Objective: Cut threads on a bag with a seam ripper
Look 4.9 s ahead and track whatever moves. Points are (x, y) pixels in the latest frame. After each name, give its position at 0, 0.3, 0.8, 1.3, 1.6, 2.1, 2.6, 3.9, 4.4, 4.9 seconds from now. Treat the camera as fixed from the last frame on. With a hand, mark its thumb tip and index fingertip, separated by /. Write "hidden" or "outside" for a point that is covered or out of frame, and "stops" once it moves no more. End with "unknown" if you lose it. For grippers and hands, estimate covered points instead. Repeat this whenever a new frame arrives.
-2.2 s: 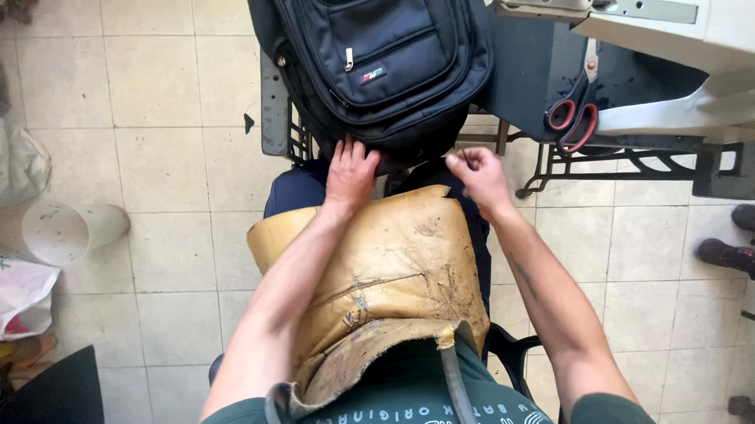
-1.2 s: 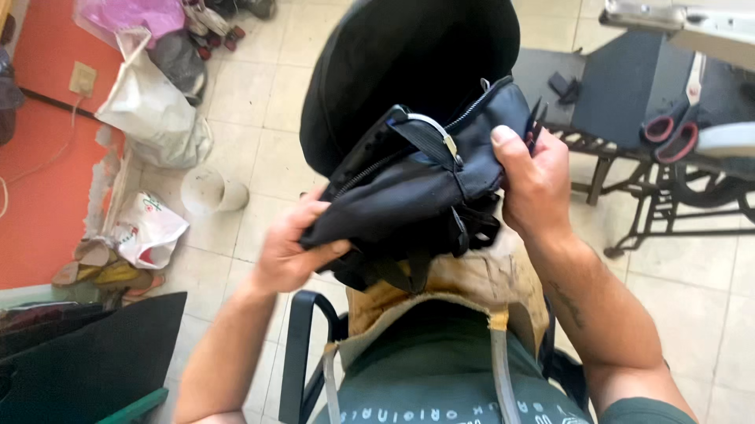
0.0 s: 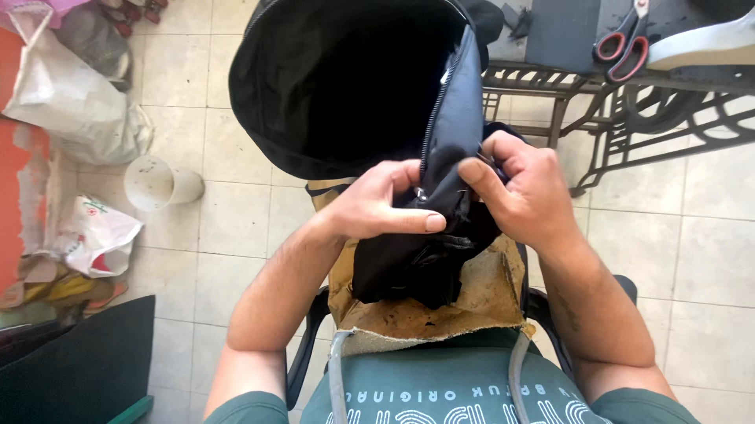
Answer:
black backpack: (383, 124) (383, 132) (388, 130) (393, 127) (395, 122) (393, 122) (398, 123) (409, 142) (406, 151) (403, 154)
blue-handled thread snips: (507, 163) (512, 192) (526, 188) (528, 199) (526, 196) (522, 195) hidden (537, 232) (537, 218) (524, 207)
left hand: (446, 226)/(444, 197) (446, 223)/(435, 197) (435, 204)/(453, 168) (419, 184)/(435, 188) (441, 211)/(461, 193) (456, 195)/(470, 162) (426, 194)/(436, 161) (401, 222)/(404, 216) (384, 225)/(389, 223) (371, 223)/(376, 226)
right hand: (462, 160)/(477, 176) (457, 226)/(479, 177) (475, 209)/(498, 179) (479, 219)/(502, 192) (480, 216)/(503, 194) (477, 213)/(500, 195) (488, 198)/(525, 175) (526, 209)/(484, 218) (492, 213)/(503, 190) (474, 198)/(479, 167)

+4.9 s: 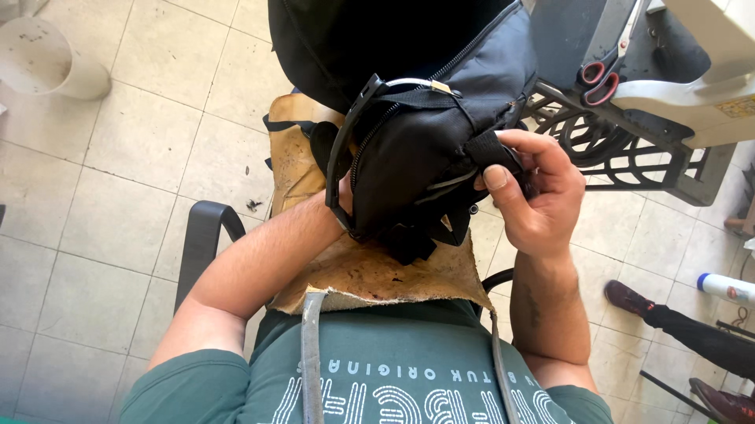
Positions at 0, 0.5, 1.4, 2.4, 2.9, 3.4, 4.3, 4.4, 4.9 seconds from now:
black backpack: (407, 108) (414, 113) (423, 108) (425, 101) (425, 107) (429, 115) (420, 120) (421, 118) (409, 118)
blue-handled thread snips: (530, 184) (542, 193) (493, 197) (529, 195) (512, 263) (515, 213) (534, 228) (545, 219) (542, 202)
left hand: (339, 176)/(343, 181) (393, 156)/(398, 174) (409, 176)/(415, 157) (439, 185)/(438, 168) (446, 182)/(443, 177) (449, 189)/(451, 179) (447, 186)/(441, 184) (451, 187)/(447, 187) (427, 179)/(432, 171)
right hand: (486, 164)/(497, 136) (508, 170)/(515, 147) (449, 187)/(468, 156) (496, 172)/(514, 154) (472, 230)/(486, 220) (530, 161)/(507, 137) (510, 185)/(517, 173) (548, 173)/(543, 157) (515, 162)/(518, 163)

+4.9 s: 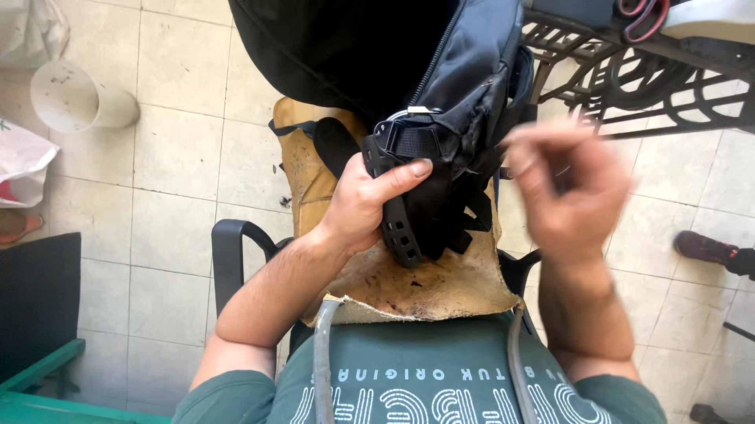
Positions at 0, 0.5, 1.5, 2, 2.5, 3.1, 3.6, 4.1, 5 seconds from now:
black backpack: (395, 100) (400, 96) (416, 95) (417, 91) (420, 93) (418, 101) (417, 100) (411, 98) (423, 94)
blue-handled thread snips: (563, 179) (512, 172) (500, 247) (491, 242) (495, 225) (504, 214) (560, 202) (525, 186) (495, 254)
left hand: (426, 167)/(432, 155) (443, 176)/(444, 155) (467, 173)/(458, 153) (475, 179)/(469, 157) (474, 182)/(469, 161) (478, 189)/(478, 171) (474, 186)/(474, 168) (458, 174)/(452, 159) (476, 178)/(472, 164)
right hand: (524, 134)/(527, 136) (463, 169)/(469, 173) (522, 239)/(466, 245) (503, 229)/(464, 238) (507, 219)/(471, 230) (514, 203)/(485, 230) (566, 216)/(531, 218) (495, 173)/(496, 183) (510, 247)/(470, 254)

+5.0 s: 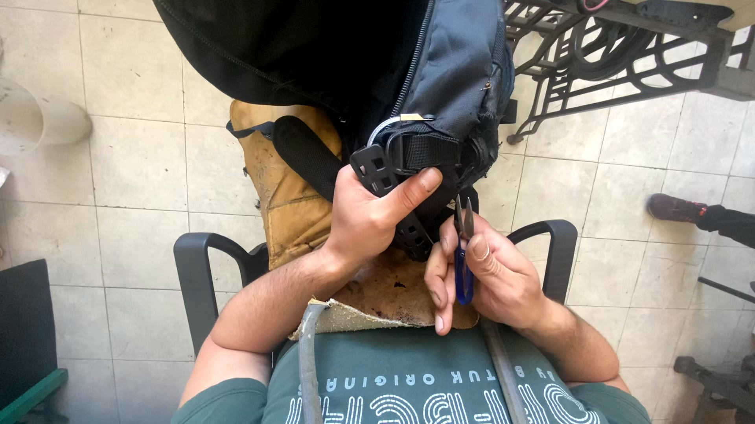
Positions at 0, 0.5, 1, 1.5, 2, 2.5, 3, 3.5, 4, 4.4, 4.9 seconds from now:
blue-handled thread snips: (464, 250) (465, 236) (516, 230) (490, 181) (490, 169) (503, 191) (459, 247) (458, 246) (454, 224) (496, 206) (482, 187)
left hand: (437, 173)/(431, 158) (437, 181)/(436, 165) (434, 180)/(436, 162) (420, 168)/(414, 153) (439, 211)/(424, 165) (419, 181)/(410, 155) (435, 186)/(423, 161) (436, 188)/(424, 166) (433, 186)/(424, 169) (431, 187)/(422, 161) (424, 186)/(413, 158)
right hand: (477, 242)/(439, 252) (480, 225)/(444, 237) (502, 209)/(477, 221) (464, 177)/(465, 180) (451, 167)/(462, 176) (485, 179)/(479, 191) (478, 227)/(435, 250) (475, 226)/(435, 251) (474, 207)/(437, 235) (504, 225)/(466, 227) (454, 182)/(455, 191)

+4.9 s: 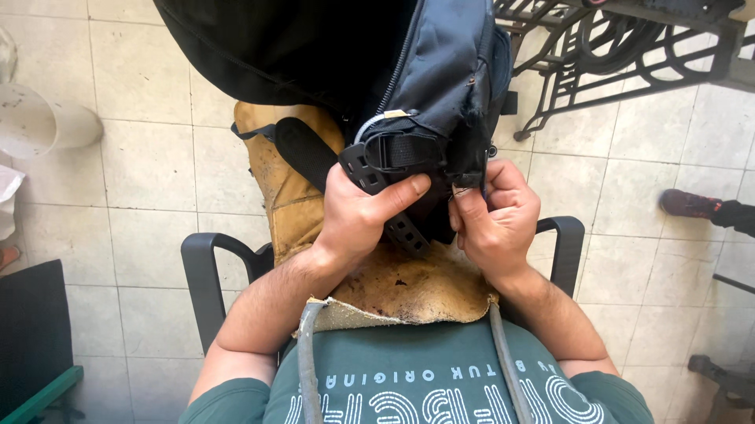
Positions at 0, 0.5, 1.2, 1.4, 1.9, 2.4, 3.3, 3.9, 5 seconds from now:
blue-handled thread snips: (485, 183) (502, 184) (460, 246) (461, 246) (459, 219) (501, 208) (502, 180) (467, 257) (520, 201)
left hand: (425, 182)/(414, 155) (423, 183)/(416, 157) (434, 181)/(430, 157) (433, 183)/(430, 160) (433, 184)/(430, 163) (433, 182)/(429, 158) (419, 179)/(414, 154) (431, 182)/(428, 159) (428, 183)/(423, 159)
right hand: (456, 178)/(457, 187) (475, 184)/(471, 190) (472, 236)/(439, 255) (473, 233)/(441, 251) (472, 210)/(446, 242) (500, 222)/(473, 231) (472, 178)/(481, 188) (487, 240)/(453, 271) (505, 206)/(483, 225)

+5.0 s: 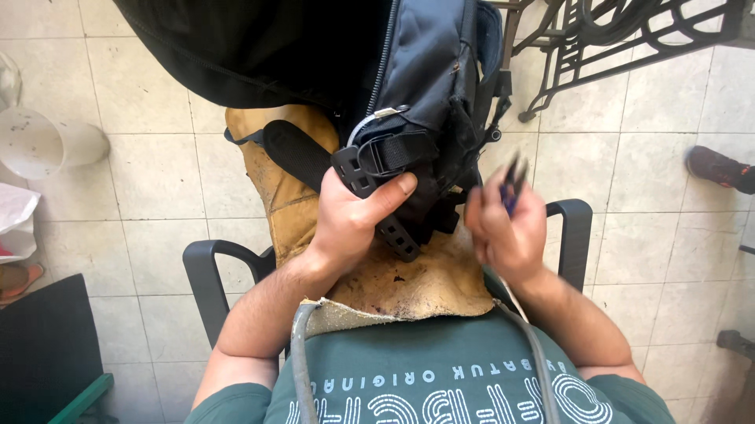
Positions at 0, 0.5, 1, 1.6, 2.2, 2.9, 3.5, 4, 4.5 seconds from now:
blue-handled thread snips: (512, 188) (486, 170) (497, 170) (509, 221) (459, 248) (450, 229) (491, 191) (498, 178) (499, 210)
left hand: (414, 177)/(407, 152) (415, 178)/(407, 154) (402, 172)/(390, 150) (412, 173)/(401, 152) (416, 173)/(408, 155) (415, 176)/(410, 156) (421, 174)/(413, 157) (401, 171)/(390, 154) (412, 173)/(403, 156)
right hand: (497, 195)/(476, 216) (444, 171)/(455, 176) (456, 175)/(462, 188) (547, 215)/(485, 230) (470, 234)/(442, 263) (461, 225)/(435, 248) (462, 195)/(475, 204) (463, 177)/(459, 191) (505, 199)/(478, 215)

